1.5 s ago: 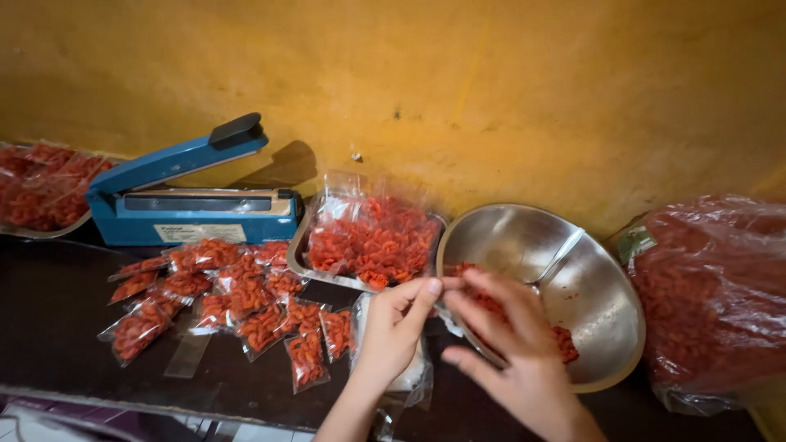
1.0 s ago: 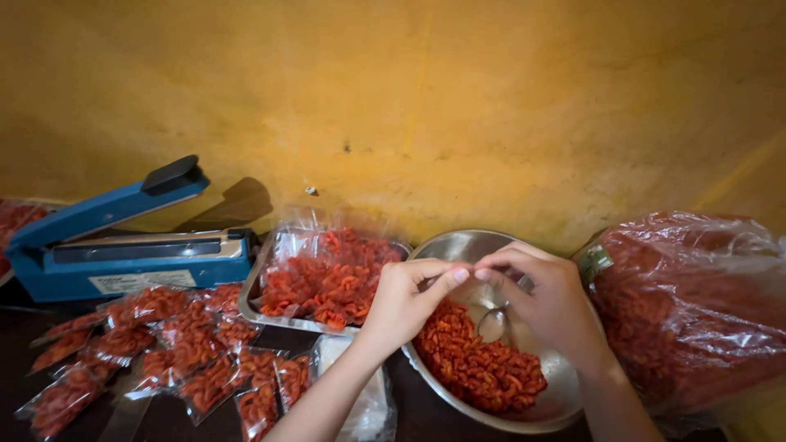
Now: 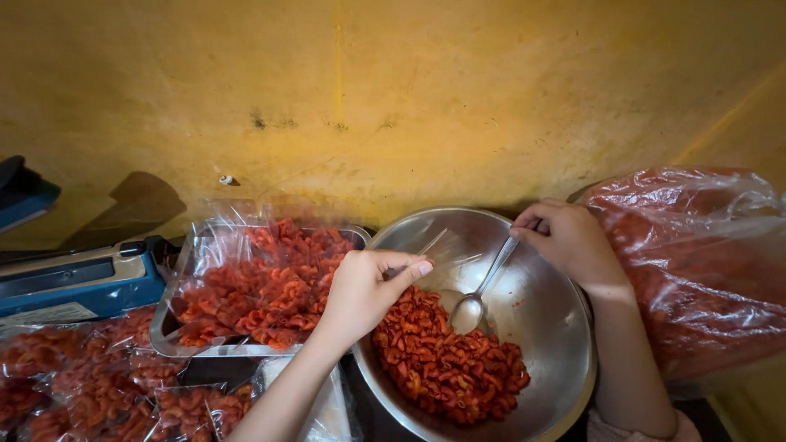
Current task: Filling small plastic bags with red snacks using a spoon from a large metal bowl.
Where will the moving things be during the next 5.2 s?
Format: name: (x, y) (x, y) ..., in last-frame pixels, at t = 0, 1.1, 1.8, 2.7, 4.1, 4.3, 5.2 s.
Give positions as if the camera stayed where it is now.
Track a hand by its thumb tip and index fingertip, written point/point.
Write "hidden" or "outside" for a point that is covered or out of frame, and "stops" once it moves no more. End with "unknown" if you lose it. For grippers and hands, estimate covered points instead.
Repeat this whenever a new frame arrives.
metal spoon: (484, 285) (481, 280) (530, 272) (495, 293) (531, 229) (526, 228) (507, 231)
right hand: (514, 239)/(517, 230) (508, 255)/(508, 242) (528, 218)/(528, 234) (501, 234)/(492, 258) (596, 173)/(578, 193) (582, 177)/(569, 192) (554, 224)/(538, 219)

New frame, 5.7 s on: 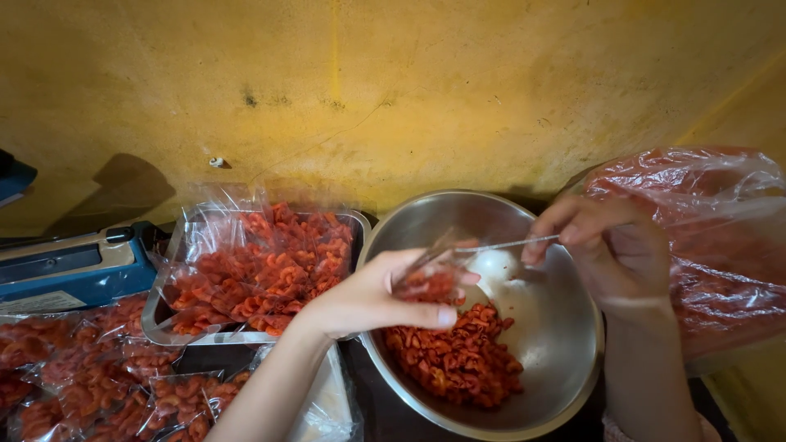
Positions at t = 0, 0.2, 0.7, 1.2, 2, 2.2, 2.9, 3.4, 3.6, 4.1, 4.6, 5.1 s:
small clear plastic bag: (436, 270) (430, 268) (423, 250) (428, 254) (431, 255) (431, 256) (431, 255) (430, 256) (431, 257) (431, 258) (420, 250) (412, 249)
metal spoon: (497, 247) (497, 238) (533, 257) (493, 271) (484, 278) (482, 281) (482, 290) (507, 257) (525, 209) (530, 205) (552, 178) (488, 245)
left hand: (452, 321)/(481, 250) (453, 315)/(477, 278) (445, 268)/(447, 249) (443, 274)/(450, 250) (448, 277)/(453, 249) (447, 279)/(452, 249) (448, 277)/(453, 251) (441, 278)/(445, 250) (442, 279)/(447, 251) (444, 281)/(443, 253) (445, 280)/(448, 253) (443, 279)/(451, 248)
right hand: (582, 234)/(565, 237) (583, 227)/(562, 231) (540, 192)/(531, 214) (498, 220)/(496, 244) (495, 223)/(490, 245) (493, 230)/(488, 248) (494, 241)/(482, 256) (542, 192)/(526, 198) (585, 166)/(568, 171) (596, 164)/(587, 174) (645, 165)/(630, 171) (500, 208)/(493, 214)

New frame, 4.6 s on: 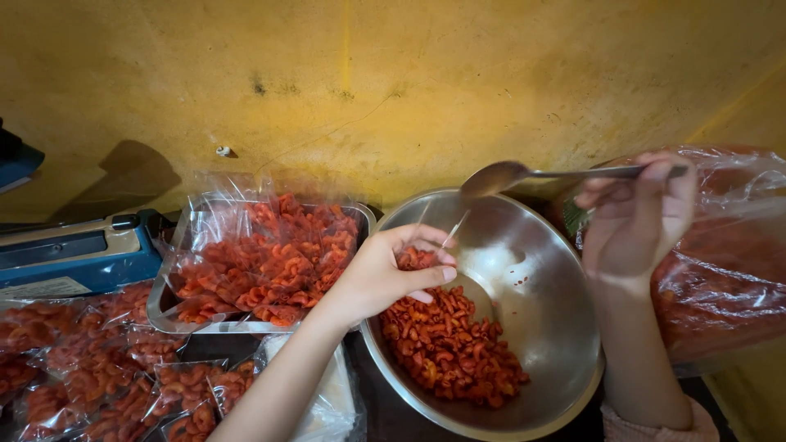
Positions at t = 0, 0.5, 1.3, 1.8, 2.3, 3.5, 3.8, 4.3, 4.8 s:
small clear plastic bag: (427, 244) (420, 243) (422, 247) (426, 244) (421, 251) (428, 243) (430, 242) (436, 258) (435, 255)
metal spoon: (562, 174) (494, 241) (482, 256) (476, 256) (474, 264) (540, 188) (527, 195) (507, 238) (521, 236)
left hand: (452, 275)/(455, 248) (452, 273)/(460, 242) (443, 275)/(455, 241) (444, 271)/(452, 240) (442, 273)/(450, 243) (437, 281)/(444, 247) (436, 280)/(447, 242) (443, 295)/(457, 258) (443, 292)/(458, 257)
right hand: (658, 163)/(642, 169) (507, 205)/(500, 210) (512, 210)/(500, 218) (504, 217)/(495, 223) (503, 228)/(488, 230) (639, 161)/(617, 170) (619, 177)/(597, 180) (589, 222)/(559, 218) (659, 201)/(615, 221)

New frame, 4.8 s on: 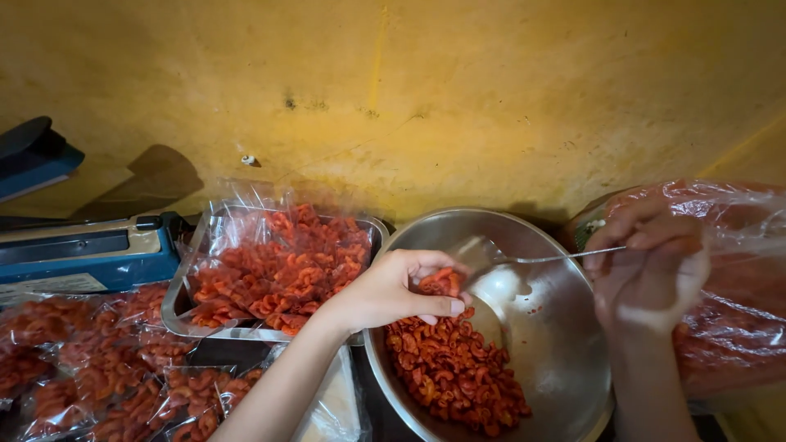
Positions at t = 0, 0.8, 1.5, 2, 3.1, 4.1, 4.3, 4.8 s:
metal spoon: (540, 259) (505, 261) (536, 259) (526, 258) (543, 266) (514, 276) (528, 267) (528, 266)
left hand: (461, 310)/(476, 275) (461, 315)/(461, 295) (460, 313)/(470, 277) (463, 313)/(464, 295) (467, 320)/(474, 285) (469, 321)/(472, 289) (471, 318)/(462, 300) (470, 311)/(469, 296)
right hand: (681, 233)/(636, 250) (593, 254)/(567, 257) (657, 239)/(634, 252) (630, 240)/(611, 253) (663, 243)/(634, 252) (612, 271)/(577, 267) (648, 252)/(609, 260) (626, 258)/(592, 259)

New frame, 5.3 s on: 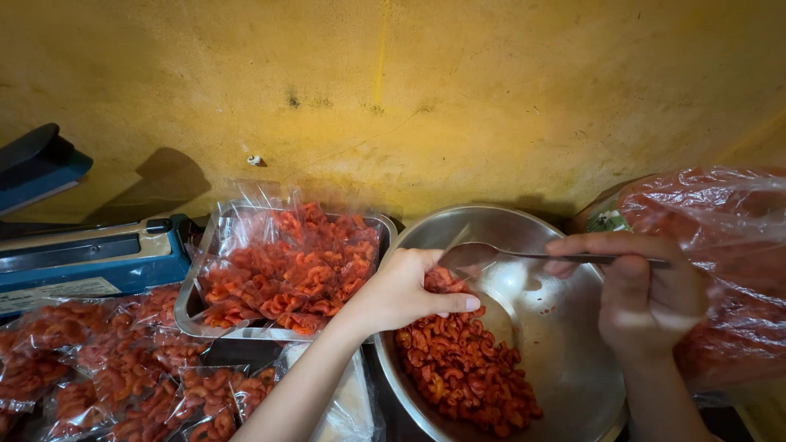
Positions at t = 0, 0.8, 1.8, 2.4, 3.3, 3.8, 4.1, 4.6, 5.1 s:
small clear plastic bag: (454, 268) (461, 270) (458, 273) (463, 280) (446, 259) (445, 246) (447, 246) (450, 248) (448, 253)
metal spoon: (540, 255) (544, 256) (530, 261) (551, 268) (601, 231) (520, 251) (516, 257) (510, 263) (526, 257)
left hand: (478, 303)/(478, 282) (478, 311)/(486, 280) (481, 309)/(459, 305) (477, 316)/(479, 291) (470, 300)/(480, 257) (459, 298)/(467, 222) (458, 299)/(470, 225) (468, 270)/(472, 240) (473, 290)/(474, 244)
right hand: (624, 259)/(591, 245) (645, 264)/(615, 256) (619, 238)/(591, 251) (656, 238)/(622, 254) (694, 199)/(690, 204) (536, 214)/(528, 221) (532, 220)/(525, 218) (529, 227)/(522, 218) (553, 204)/(546, 196)

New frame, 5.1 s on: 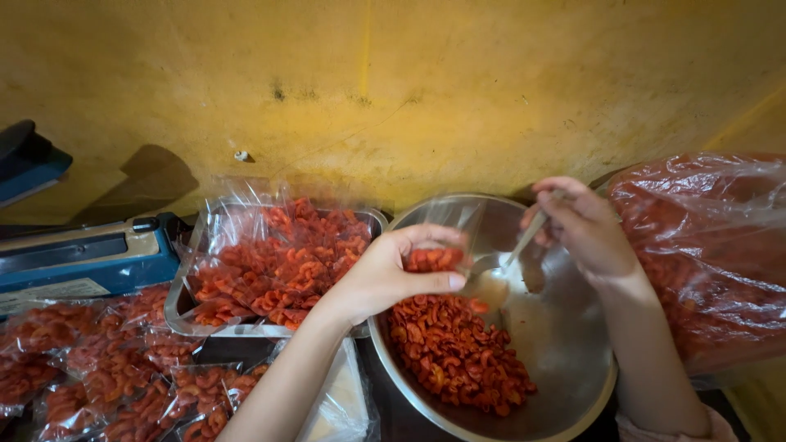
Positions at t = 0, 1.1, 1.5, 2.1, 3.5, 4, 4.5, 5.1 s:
small clear plastic bag: (440, 246) (450, 260) (447, 264) (446, 264) (453, 264) (452, 265) (447, 260) (367, 244)
metal spoon: (518, 248) (572, 219) (529, 232) (542, 236) (501, 250) (498, 252) (498, 252) hidden
left hand: (464, 282)/(465, 236) (462, 308)/(471, 265) (465, 303)/(474, 275) (465, 303)/(475, 277) (478, 299)/(477, 279) (477, 300)/(479, 280) (471, 301)/(473, 269) (393, 273)/(407, 252)
right hand: (545, 195)/(538, 187) (669, 196)/(670, 199) (600, 231)/(599, 220) (624, 221)/(624, 225) (527, 215)/(525, 195) (537, 204)/(526, 188) (574, 195)/(574, 181) (402, 252)/(370, 221)

